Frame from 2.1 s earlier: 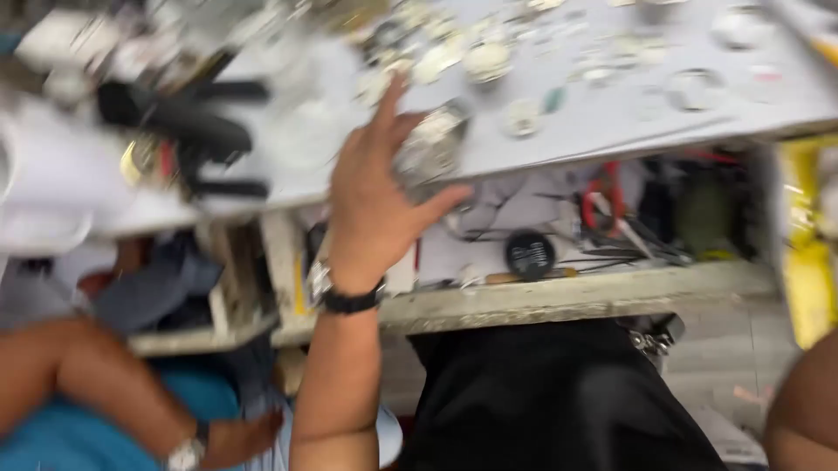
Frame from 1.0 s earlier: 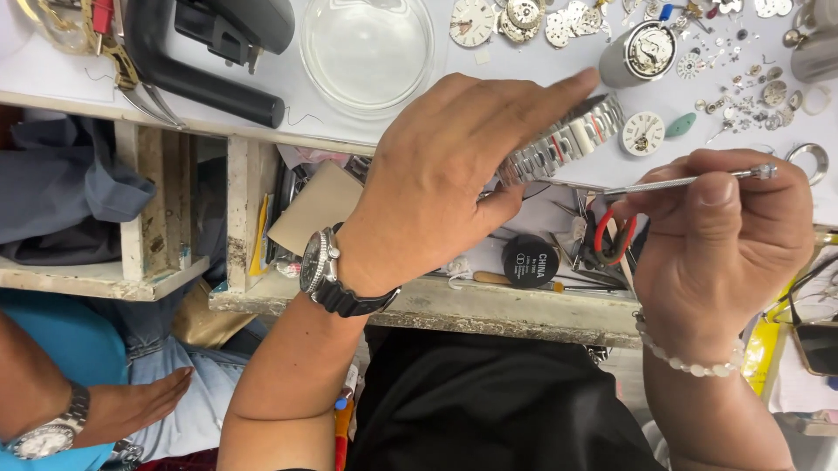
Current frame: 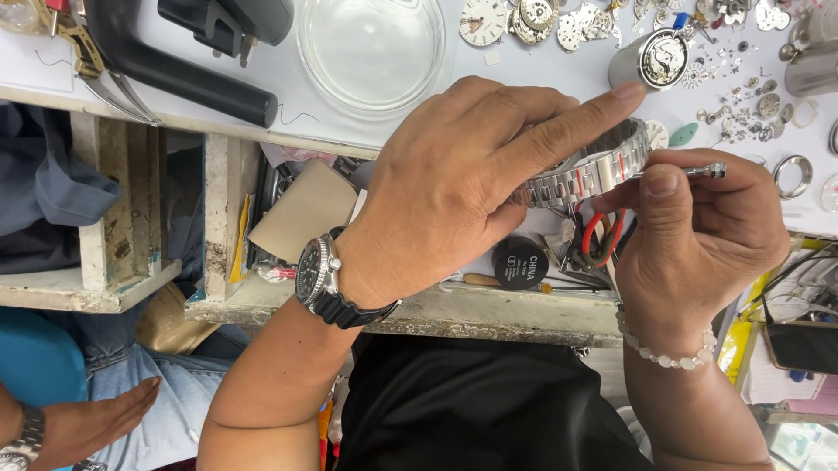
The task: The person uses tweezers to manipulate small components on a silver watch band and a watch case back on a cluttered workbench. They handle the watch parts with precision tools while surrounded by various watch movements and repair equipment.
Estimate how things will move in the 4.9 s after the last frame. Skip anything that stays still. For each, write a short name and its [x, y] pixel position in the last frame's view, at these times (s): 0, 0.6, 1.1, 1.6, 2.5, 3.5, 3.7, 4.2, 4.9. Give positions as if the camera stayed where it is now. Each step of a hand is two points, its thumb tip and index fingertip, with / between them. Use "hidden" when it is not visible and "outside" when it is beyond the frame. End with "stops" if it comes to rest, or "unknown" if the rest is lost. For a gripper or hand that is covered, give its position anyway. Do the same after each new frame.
silver metal-band watch: [584, 167] [583, 151] [577, 148] [576, 156] [578, 173] [574, 151] [575, 151] [586, 155] [586, 162]
thin silver precision screwdriver: [661, 173] [653, 171] [653, 170] [655, 171] [678, 181] [662, 190] [683, 215] [584, 192] [592, 194]
left hand: [515, 167]/[617, 101] [504, 158]/[615, 82] [570, 197]/[598, 59] [535, 196]/[595, 65] [560, 160]/[603, 74] [570, 191]/[589, 51] [561, 204]/[593, 51] [542, 189]/[625, 58] [538, 192]/[631, 61]
right hand: [666, 162]/[663, 169] [665, 157]/[664, 166] [669, 155]/[670, 164] [668, 151]/[670, 167] [652, 164]/[655, 169] [699, 180]/[691, 190] [711, 208]/[702, 203] [569, 192]/[588, 194] [568, 184]/[575, 199]

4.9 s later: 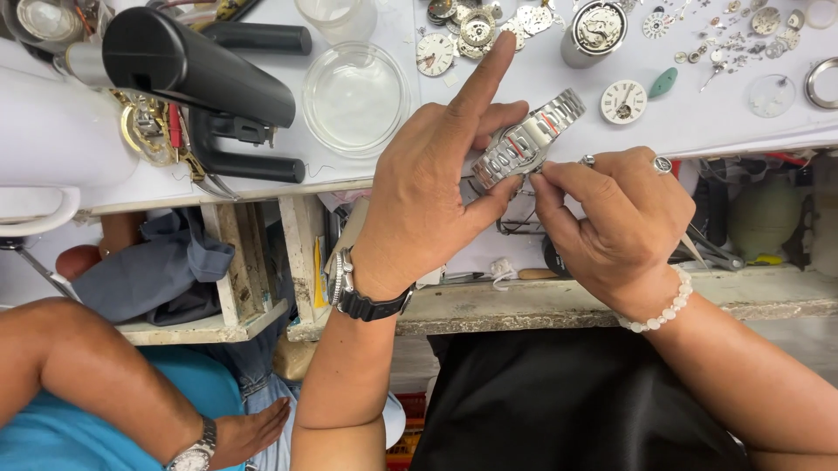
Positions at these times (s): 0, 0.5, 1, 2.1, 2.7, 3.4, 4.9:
left hand: [513, 176]/[501, 56] [515, 177]/[501, 54] [516, 179]/[505, 55] [523, 159]/[504, 43] [496, 179]/[496, 63] [563, 199]/[516, 35] [761, 327]/[750, 277]
right hand: [546, 162]/[554, 173] [543, 166]/[550, 173] [544, 164]/[552, 173] outside unknown

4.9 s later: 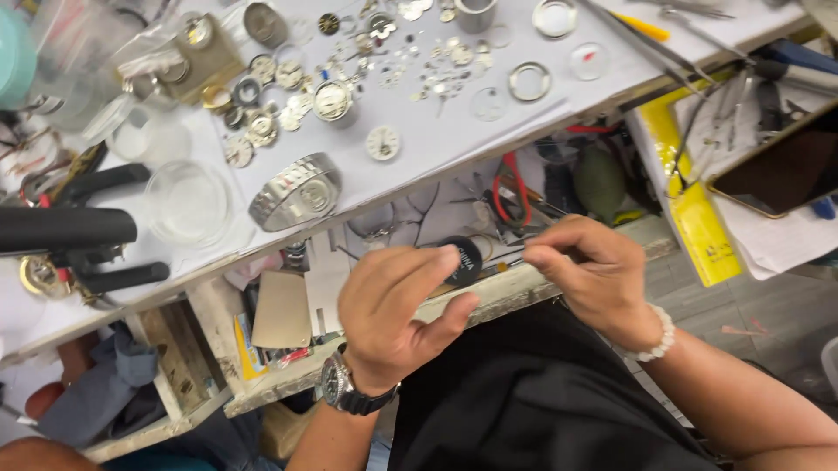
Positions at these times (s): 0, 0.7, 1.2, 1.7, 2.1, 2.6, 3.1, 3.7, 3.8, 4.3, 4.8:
small teal putty lump: hidden hidden hidden hidden [515, 232] [440, 276] [449, 297] hidden hidden hidden hidden
steel tweezers: [644, 44] hidden hidden hidden [412, 295] [425, 304] [443, 301] [400, 304] [388, 314] [419, 387] [308, 404]
left hand: [468, 295]/[444, 260] [703, 46]/[732, 50] [707, 53]/[698, 74] unknown
right hand: [529, 250]/[539, 249] [519, 269]/[519, 250] [513, 275]/[516, 262] [512, 261]/[522, 262] [510, 237]/[514, 221] [434, 292]/[423, 275] [445, 311]/[431, 293] [511, 225]/[512, 218] [535, 214]/[535, 209] [463, 239]/[466, 241] [351, 183]/[351, 164]

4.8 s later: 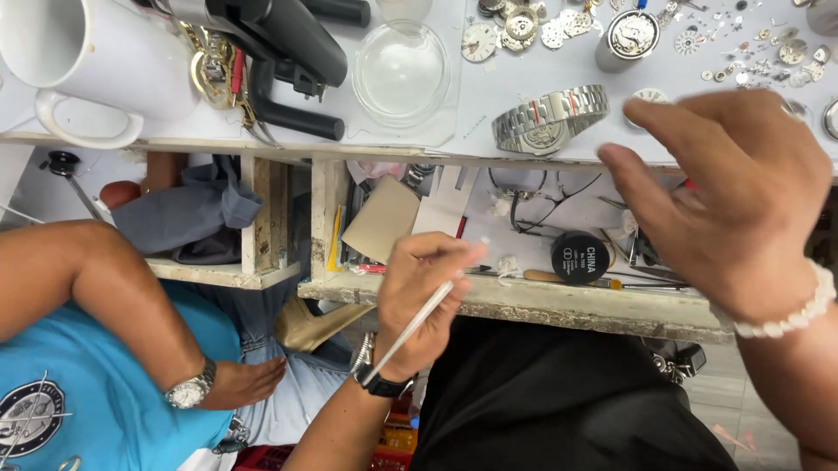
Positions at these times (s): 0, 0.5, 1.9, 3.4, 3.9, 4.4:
steel tweezers: [412, 327] [407, 145] [426, 108] outside hidden hidden
left hand: [468, 286]/[482, 254] [454, 135]/[455, 115] [490, 116]/[489, 111] outside [636, 391]/[641, 359] [530, 261]/[554, 248]
right hand: [619, 133]/[646, 113] [652, 93]/[650, 70] [589, 123]/[592, 119] outside unknown

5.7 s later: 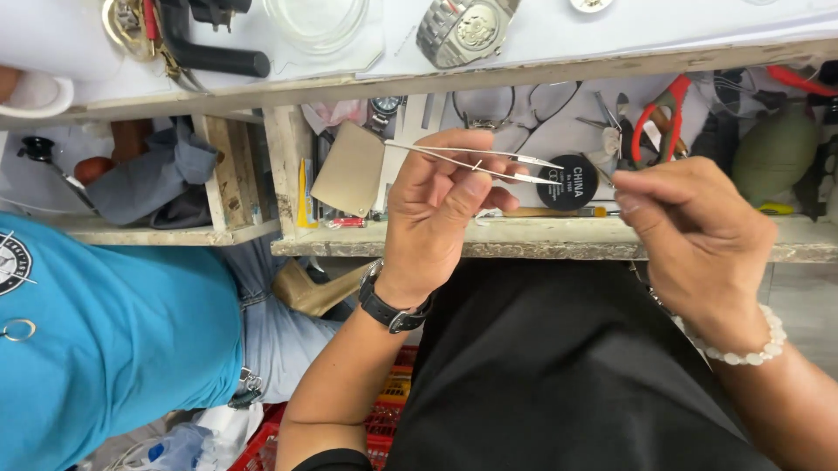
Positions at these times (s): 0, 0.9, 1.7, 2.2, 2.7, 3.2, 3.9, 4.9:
small teal putty lump: hidden [570, 206] hidden hidden [614, 179] hidden hidden hidden
steel tweezers with dark tips: [474, 160] [444, 199] [459, 257] [324, 175] [354, 204] [359, 180] [372, 191] [275, 98]
left hand: [486, 182]/[491, 145] [456, 206]/[452, 189] [505, 266]/[498, 241] [336, 192]/[324, 162] [375, 200]/[357, 179] [374, 176]/[371, 163] [394, 181]/[385, 169] [318, 84]/[302, 46]
right hand: [624, 186]/[627, 174] [571, 222]/[573, 177] [554, 270]/[569, 244] [605, 188]/[600, 174] [581, 184]/[588, 183] [567, 171]/[568, 173] [487, 205]/[487, 196] [654, 129]/[648, 160]

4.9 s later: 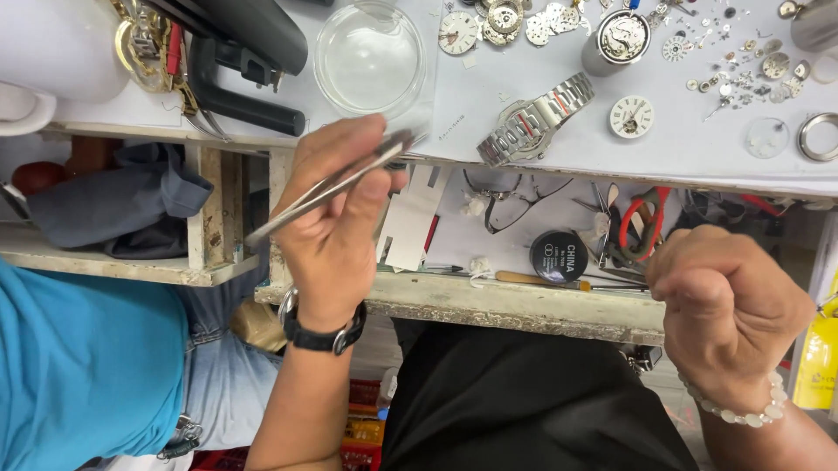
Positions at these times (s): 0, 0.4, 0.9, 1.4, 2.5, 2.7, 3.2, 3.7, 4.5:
small teal putty lump: hidden [648, 239] [658, 222] [669, 203] [616, 153] [584, 138] hidden hidden hidden
steel tweezers with dark tips: [334, 187] [409, 123] [433, 109] [439, 100] [433, 98] [431, 100] [422, 106] [414, 106] [413, 103]
left hand: [381, 179]/[370, 141] [452, 125]/[442, 99] [482, 121]/[479, 105] [492, 118]/[493, 105] [479, 108]/[469, 94] [477, 108]/[468, 95] [463, 122]/[452, 105] [457, 124]/[439, 109] [455, 126]/[436, 110]
right hand: [695, 273]/[672, 284] [628, 244]/[638, 221] [723, 245]/[692, 262] [669, 212]/[670, 182] [626, 148]/[637, 148] [594, 132]/[601, 134] [559, 135]/[548, 137] [560, 131]/[551, 142] [561, 143]/[557, 152]

